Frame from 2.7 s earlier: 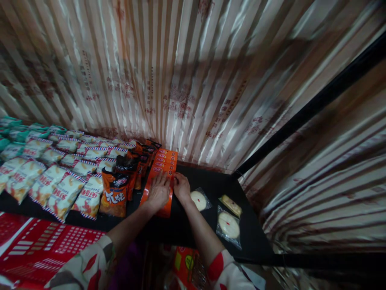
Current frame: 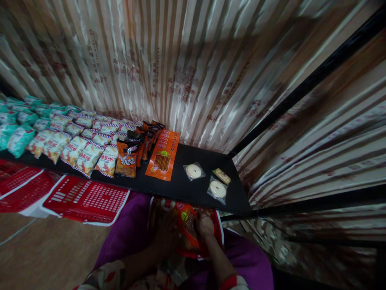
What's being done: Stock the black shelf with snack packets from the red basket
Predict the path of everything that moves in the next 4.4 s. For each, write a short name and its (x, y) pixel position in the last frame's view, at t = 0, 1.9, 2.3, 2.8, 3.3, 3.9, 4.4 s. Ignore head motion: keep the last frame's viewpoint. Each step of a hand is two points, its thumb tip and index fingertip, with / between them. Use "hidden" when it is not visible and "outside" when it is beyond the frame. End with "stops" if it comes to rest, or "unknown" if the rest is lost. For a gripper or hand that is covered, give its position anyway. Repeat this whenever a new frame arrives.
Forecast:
orange spicy-stick snack packet: (188, 225) (192, 228) (195, 228) (199, 229) (200, 229) (195, 225) (188, 225)
left hand: (179, 238)/(182, 228) (180, 234)/(180, 216) (182, 229)/(183, 213) (187, 225)/(185, 210) (187, 226)/(186, 210) (184, 215)/(183, 205) (178, 214)/(180, 205)
right hand: (199, 217)/(196, 213) (191, 235)/(190, 239) (197, 233)/(193, 236) (202, 231)/(198, 234) (200, 231)/(199, 237) (192, 221)/(192, 225) (181, 214)/(180, 220)

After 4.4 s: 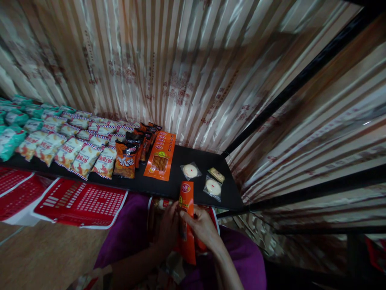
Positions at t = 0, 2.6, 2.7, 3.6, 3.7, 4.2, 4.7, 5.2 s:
orange spicy-stick snack packet: (187, 222) (165, 212) (165, 209) (157, 181) (158, 179) (158, 174) (159, 171) (160, 168)
left hand: (177, 212)/(179, 203) (164, 203)/(167, 201) (162, 201)/(164, 197) (148, 175)/(148, 169) (148, 175)/(146, 166) (149, 170)/(150, 164) (152, 166)/(151, 161) (152, 163)/(151, 158)
right hand: (181, 211)/(180, 217) (178, 207)/(176, 211) (177, 204)/(175, 207) (168, 181)/(172, 173) (168, 179)/(172, 171) (167, 173)/(171, 166) (168, 170)/(171, 164) (168, 167)/(171, 161)

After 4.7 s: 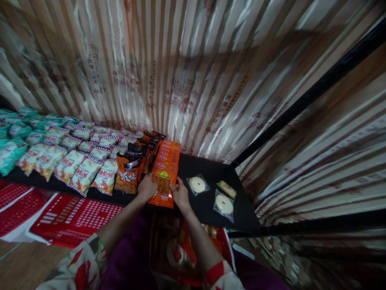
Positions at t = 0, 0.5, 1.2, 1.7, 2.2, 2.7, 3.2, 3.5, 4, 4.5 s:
left hand: (155, 180)/(154, 174) (155, 177)/(154, 171) (157, 177)/(156, 170) (164, 178)/(166, 170) (172, 172)/(174, 165) stops
right hand: (172, 184)/(175, 177) (172, 181)/(176, 174) (173, 179)/(177, 173) (173, 179)/(176, 173) (173, 179)/(177, 173) (172, 180)/(177, 173) (174, 180)/(176, 174) (175, 181)/(177, 175) (178, 176)/(176, 170) (176, 170)/(176, 167)

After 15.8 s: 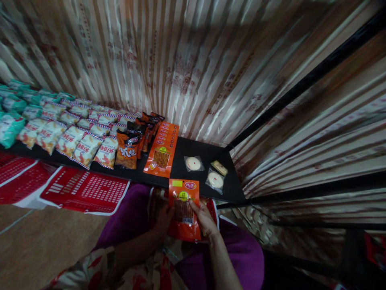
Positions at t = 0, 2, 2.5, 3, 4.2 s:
orange spicy-stick snack packet: (184, 210) (186, 204) (177, 203) (171, 202) (158, 176)
left hand: (176, 207)/(176, 207) (188, 215)/(185, 199) (178, 202)/(184, 200) (169, 195)/(177, 197) (152, 171)/(152, 169)

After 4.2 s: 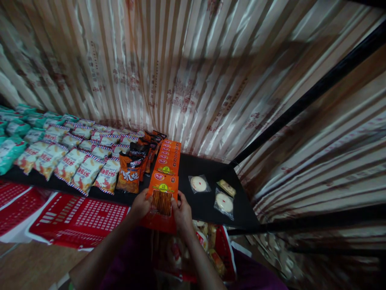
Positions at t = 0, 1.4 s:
orange spicy-stick snack packet: (162, 202) (163, 187)
left hand: (155, 196)/(155, 194) (154, 184)/(152, 176)
right hand: (173, 197)/(174, 192) (174, 184)/(177, 179)

